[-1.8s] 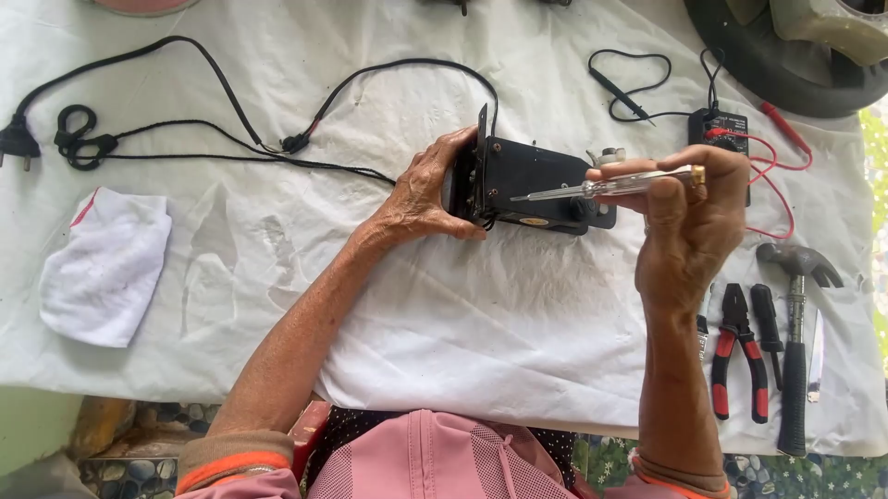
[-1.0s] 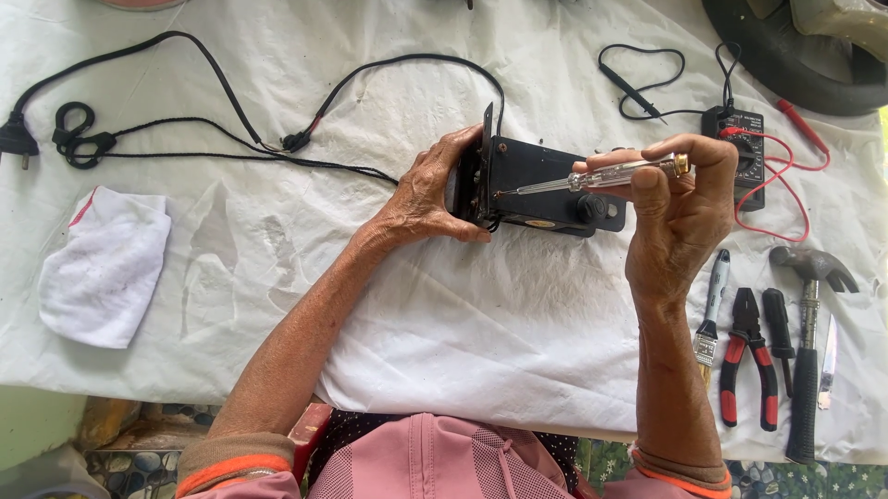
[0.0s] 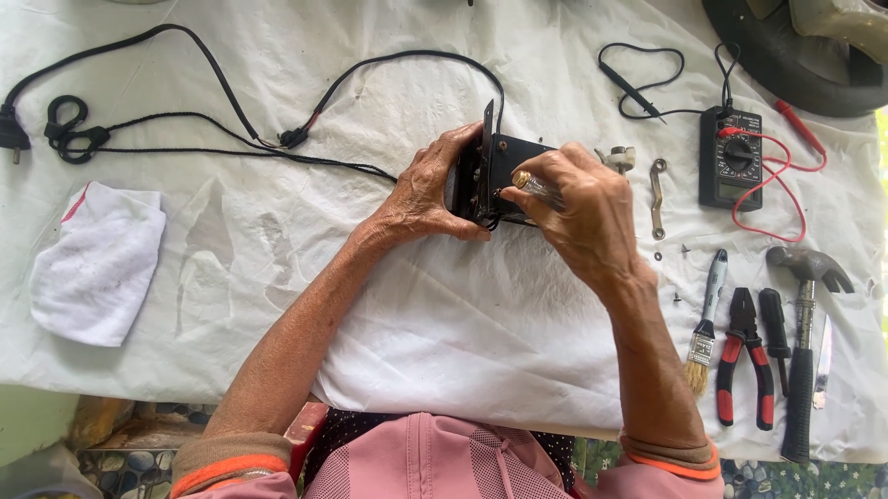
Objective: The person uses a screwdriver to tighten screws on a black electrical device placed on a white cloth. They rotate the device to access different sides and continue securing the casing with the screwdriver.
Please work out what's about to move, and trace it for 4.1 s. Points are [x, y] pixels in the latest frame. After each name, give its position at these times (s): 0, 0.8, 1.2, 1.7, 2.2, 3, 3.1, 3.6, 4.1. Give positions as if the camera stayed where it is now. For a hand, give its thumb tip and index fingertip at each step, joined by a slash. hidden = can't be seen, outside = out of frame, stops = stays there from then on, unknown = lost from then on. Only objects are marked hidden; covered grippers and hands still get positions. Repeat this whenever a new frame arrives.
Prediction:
clear tester screwdriver with brass cap: [541, 189] [523, 201] [671, 223] [723, 293] [685, 267] [529, 192] [532, 196] [535, 193] [521, 200]
black electrical device: [524, 177] [532, 177] [540, 186] [546, 186] [542, 184] [531, 175] stops
left hand: [489, 243]/[484, 123] [489, 241]/[484, 124] [486, 237]/[488, 121] [493, 233]/[502, 124] [486, 233]/[482, 124] stops
right hand: [512, 190]/[519, 170] [508, 201]/[499, 189] [640, 218]/[640, 212] [698, 293]/[705, 282] [638, 262]/[642, 251] [498, 189]/[498, 187] [497, 188]/[495, 185] [497, 189]/[499, 181] [509, 192]/[500, 184]

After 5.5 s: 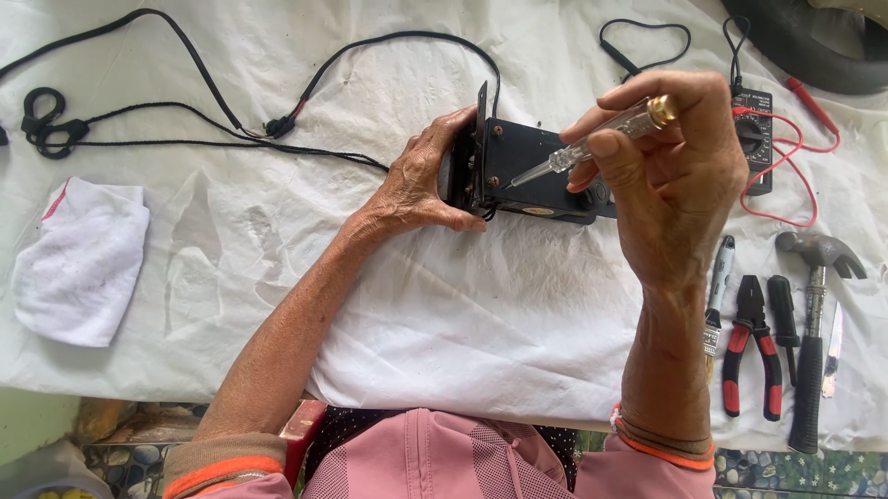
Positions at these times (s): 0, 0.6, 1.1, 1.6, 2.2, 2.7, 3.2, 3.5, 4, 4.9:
clear tester screwdriver with brass cap: [586, 148] [575, 130] [571, 152] [564, 147] [561, 145] [566, 147] stops
right hand: [600, 132]/[621, 107] [574, 145]/[612, 98] [553, 140]/[617, 118] [545, 135]/[604, 115] [540, 141]/[593, 90] [569, 142]/[590, 106] [576, 140]/[588, 121] [542, 144]/[578, 122] [578, 159]/[600, 111] [583, 131]/[610, 118]

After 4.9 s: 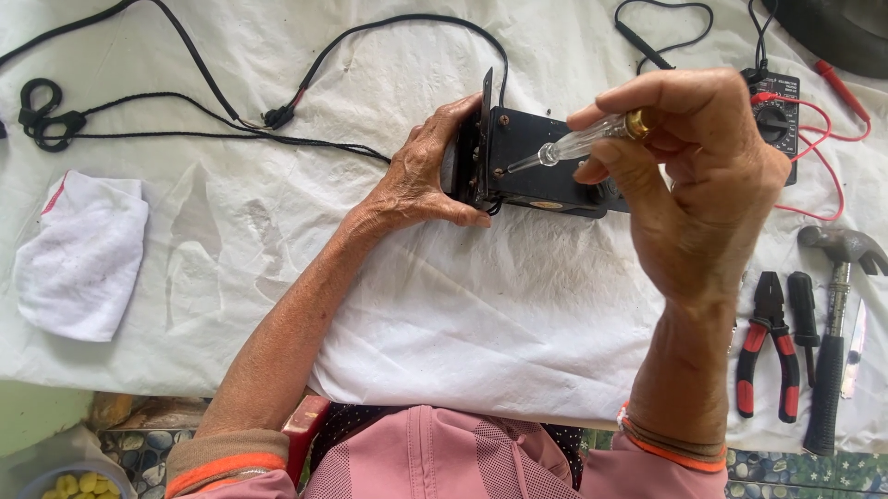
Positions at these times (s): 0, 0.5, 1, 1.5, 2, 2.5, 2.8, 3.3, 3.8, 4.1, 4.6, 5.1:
clear tester screwdriver with brass cap: [572, 146] [569, 148] [567, 145] [637, 138] [673, 139] [605, 132] [595, 107] [614, 137] [592, 142] [592, 152] [585, 129] [568, 139]
right hand: [594, 122]/[623, 108] [581, 127]/[585, 127] [577, 128]/[583, 124] [694, 117]/[703, 80] [669, 100]/[697, 86] [556, 128]/[572, 113] [565, 116]/[568, 131] [628, 100]/[592, 126] [598, 106]/[568, 140] [582, 131]/[557, 149] [571, 112]/[671, 44] [560, 124]/[605, 93]

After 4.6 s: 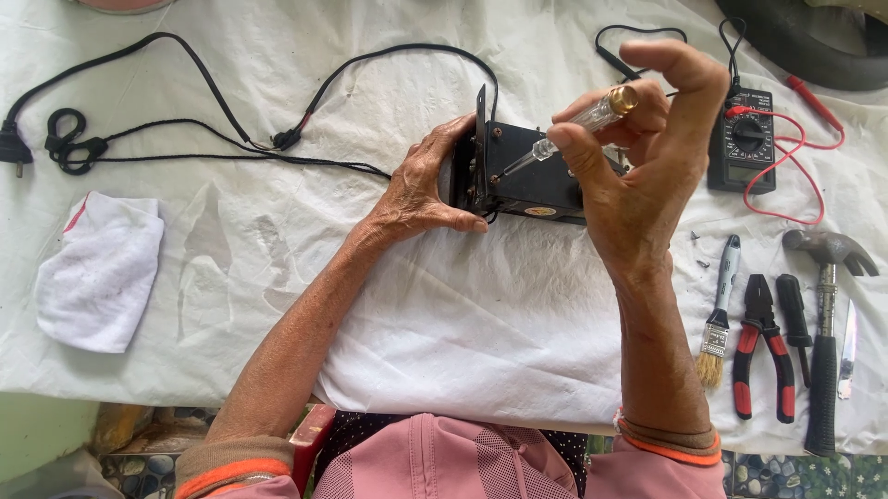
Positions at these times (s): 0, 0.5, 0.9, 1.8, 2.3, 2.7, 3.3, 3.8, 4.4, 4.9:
clear tester screwdriver with brass cap: [565, 136] [550, 145] [555, 153] [550, 156] [561, 152] [559, 146] [532, 175] [511, 181] [827, 249] [749, 290]
right hand: [552, 121]/[634, 60] [542, 131]/[581, 104] [554, 150]/[569, 120] [574, 137]/[578, 117] [576, 119]/[604, 104] [593, 117]/[604, 86] [494, 194]/[507, 176] [503, 178]/[497, 173] [758, 236]/[777, 226] [723, 294]/[724, 285]

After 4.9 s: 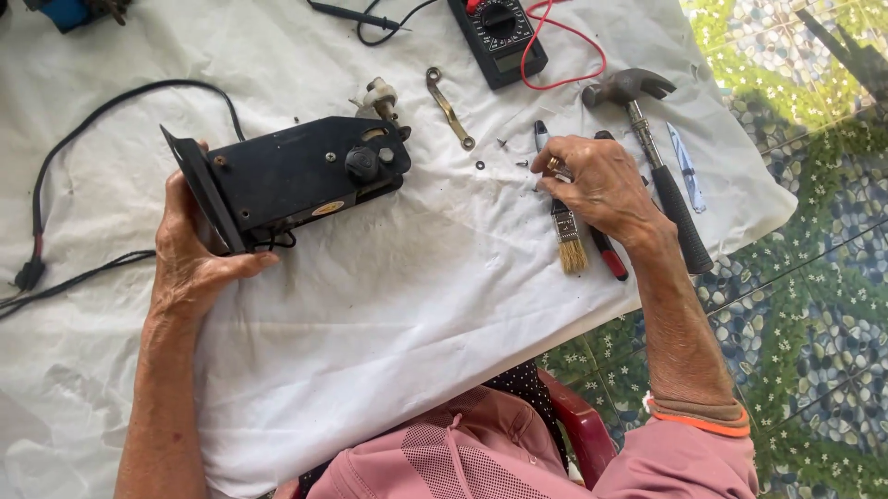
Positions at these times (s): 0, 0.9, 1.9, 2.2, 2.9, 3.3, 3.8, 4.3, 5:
clear tester screwdriver with brass cap: [559, 168] [416, 149] [311, 201] [304, 208] [304, 219] [276, 209] [292, 209] [273, 200] [291, 208]
black electrical device: [296, 173] [296, 173] [289, 169] [285, 169] [276, 171] stops
small screw: hidden [374, 166] hidden hidden hidden hidden hidden [231, 221] hidden
left hand: [277, 257]/[204, 147] [289, 260]/[196, 143] [287, 261]/[192, 151] [287, 263]/[194, 152] [273, 260]/[183, 154] stops
right hand: [542, 183]/[538, 174] [381, 169]/[382, 163] [267, 213]/[250, 211] [271, 220]/[223, 208] [260, 211]/[233, 219] [235, 208]/[225, 211] [232, 215]/[244, 209] [240, 217]/[231, 212] [233, 203]/[231, 211]

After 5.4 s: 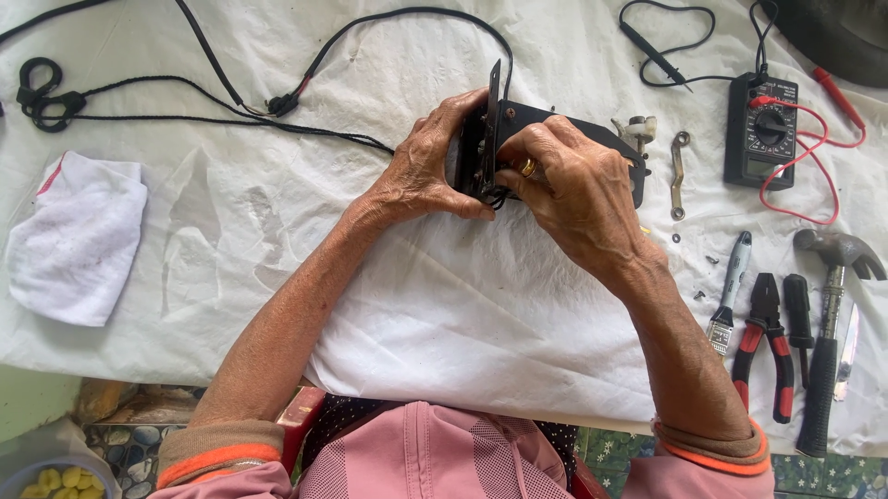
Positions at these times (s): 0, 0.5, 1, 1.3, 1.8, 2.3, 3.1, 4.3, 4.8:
clear tester screwdriver with brass cap: [536, 171] [627, 123] [547, 252] [525, 247] [581, 193] [557, 164] [560, 154] [570, 148] [559, 140]
small screw: hidden hidden [467, 223] [469, 223] [483, 197] [502, 165] [508, 164] [513, 160] hidden
right hand: [502, 174]/[509, 161] [587, 137]/[578, 123] [501, 240]/[501, 234] [473, 230]/[474, 217] [526, 189]/[534, 172] [507, 169]/[511, 158] [512, 170]/[519, 154] [520, 167]/[524, 155] [508, 173]/[509, 158]

